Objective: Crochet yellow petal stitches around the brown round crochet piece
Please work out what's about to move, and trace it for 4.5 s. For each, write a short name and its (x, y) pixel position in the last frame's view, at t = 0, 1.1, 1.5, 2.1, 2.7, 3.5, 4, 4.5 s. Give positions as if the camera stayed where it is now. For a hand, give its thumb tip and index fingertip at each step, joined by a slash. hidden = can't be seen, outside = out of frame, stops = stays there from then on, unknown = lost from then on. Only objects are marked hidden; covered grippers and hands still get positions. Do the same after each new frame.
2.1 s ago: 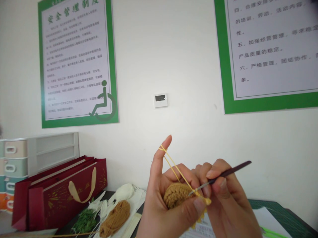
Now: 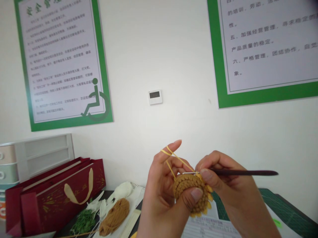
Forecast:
crochet hook with dark handle: (231, 173) (240, 173) (234, 174) (243, 169) (253, 186) (228, 201) (236, 166) (220, 179)
brown round crochet piece with yellow petals: (191, 192) (194, 189) (189, 188) (189, 189) (188, 188) (187, 196) (184, 190) (176, 182)
left hand: (202, 185)/(177, 144) (200, 186)/(175, 144) (195, 183)/(169, 145) (199, 187)/(170, 147) (198, 184)/(170, 149) (201, 191)/(164, 142) (195, 184)/(161, 140) (185, 177)/(169, 145)
right hand: (198, 168)/(202, 175) (203, 173)/(206, 176) (210, 174)/(202, 172) (233, 173)/(221, 172) (235, 182)/(230, 179) (208, 187)/(212, 197) (226, 164)/(215, 171) (207, 180)/(203, 179)

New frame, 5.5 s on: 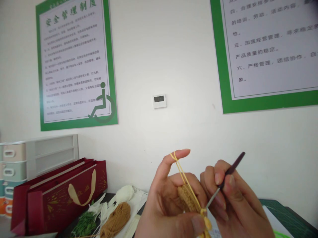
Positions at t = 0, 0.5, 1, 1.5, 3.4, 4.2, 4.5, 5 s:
crochet hook with dark handle: (225, 179) (235, 183) (246, 185) (236, 179) (243, 208) (268, 198) (239, 205) (254, 185)
brown round crochet piece with yellow petals: (194, 208) (187, 192) (195, 200) (195, 197) (201, 208) (194, 210) (195, 205) (191, 210)
left hand: (214, 223)/(186, 151) (209, 187)/(168, 144) (218, 193)/(174, 144) (213, 195)/(182, 150) (205, 201)/(191, 152) (200, 205)/(197, 154) (206, 196)/(186, 152) (197, 209)/(199, 162)
right hand: (230, 175)/(219, 189) (210, 181)/(208, 182) (209, 179)/(209, 178) (203, 177)/(204, 178) (241, 201)/(238, 195) (253, 195)/(242, 192) (213, 188)/(218, 191) (252, 182)/(241, 192)

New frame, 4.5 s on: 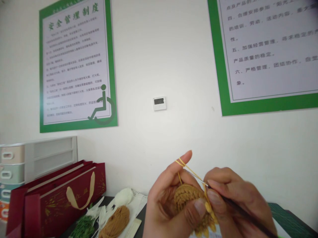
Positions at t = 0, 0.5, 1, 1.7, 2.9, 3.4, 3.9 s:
crochet hook with dark handle: (236, 207) (251, 187) (239, 215) (263, 208) hidden (267, 211) (264, 215)
brown round crochet piece with yellow petals: (194, 207) (189, 212) (198, 215) (191, 212) (194, 215) stops
left hand: (204, 198)/(185, 154) (196, 211)/(197, 164) (216, 219)/(202, 161) (199, 209)/(189, 157) (196, 203)/(194, 190) (196, 204)/(193, 185) (197, 205)/(193, 181)
right hand: (212, 190)/(216, 193) (249, 184)/(238, 194) (227, 199)/(239, 200) (241, 199)/(239, 198) unknown

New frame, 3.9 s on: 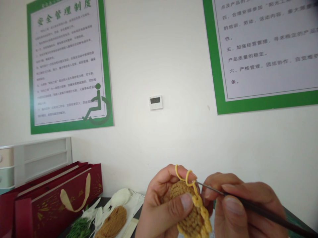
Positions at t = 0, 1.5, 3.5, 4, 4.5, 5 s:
crochet hook with dark handle: (253, 207) (229, 209) (243, 177) (238, 206) (220, 175) (237, 180)
brown round crochet piece with yellow petals: (190, 209) (191, 213) (180, 213) (194, 217) (188, 205) (205, 209)
left hand: (192, 200)/(188, 178) (200, 211)/(192, 153) (185, 212)/(197, 154) (208, 219)/(199, 156) (200, 193)/(192, 158) (202, 179)/(187, 154)
right hand: (228, 199)/(230, 194) (214, 202)/(214, 199) (240, 174)/(232, 185) (224, 194)/(231, 190) (211, 166)/(206, 180) (209, 172)/(207, 172)

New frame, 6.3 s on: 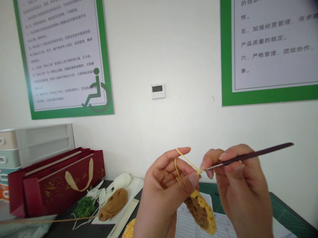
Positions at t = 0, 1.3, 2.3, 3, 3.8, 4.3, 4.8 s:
crochet hook with dark handle: (244, 157) (258, 186) (235, 198) (221, 162) (214, 159) (225, 157) (242, 158)
brown round crochet piece with yellow petals: (200, 210) (203, 208) (194, 202) (192, 201) (196, 212) (195, 202) (194, 199)
left hand: (203, 172)/(189, 150) (201, 173)/(190, 150) (199, 166)/(176, 139) (196, 166)/(183, 146) (199, 177)/(190, 153) (199, 170)/(188, 152) (197, 170)/(186, 152)
right hand: (231, 159)/(224, 162) (230, 178)/(226, 175) (208, 179)/(205, 176) (204, 157)/(204, 168) (213, 158)/(205, 169) (216, 157)/(209, 160) (224, 161)/(216, 162)

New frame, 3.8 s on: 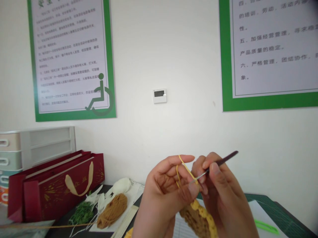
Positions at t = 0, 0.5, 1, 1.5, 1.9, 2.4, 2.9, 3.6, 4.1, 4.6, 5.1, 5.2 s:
crochet hook with dark handle: (216, 166) (227, 164) (244, 165) (241, 207) (231, 199) (251, 182) (209, 165) (213, 201) (227, 170) (229, 167) (235, 164) (242, 167)
brown round crochet piece with yellow petals: (198, 219) (197, 209) (197, 206) (197, 204) (195, 203) (190, 200) (194, 199) (200, 220) (190, 222) (194, 211) (193, 197) (193, 198)
left hand: (202, 184)/(192, 159) (201, 176)/(190, 158) (199, 177)/(189, 158) (196, 174)/(186, 157) (196, 175)/(183, 154) (193, 171)/(181, 151) (196, 172)/(185, 155) (207, 189)/(194, 161) (203, 207)/(196, 169) (203, 183)/(191, 159) (199, 179)/(188, 161) (199, 180)/(188, 161)
right hand: (215, 165)/(207, 176) (218, 164)/(211, 167) (226, 169)/(218, 169) (213, 196)/(212, 190) (200, 186)/(203, 184) (220, 173)/(214, 173) (201, 159)/(202, 180) (202, 192)/(201, 194) (226, 170)/(217, 177) (214, 170)/(206, 171) (222, 167)/(215, 169) (224, 171)/(216, 172)

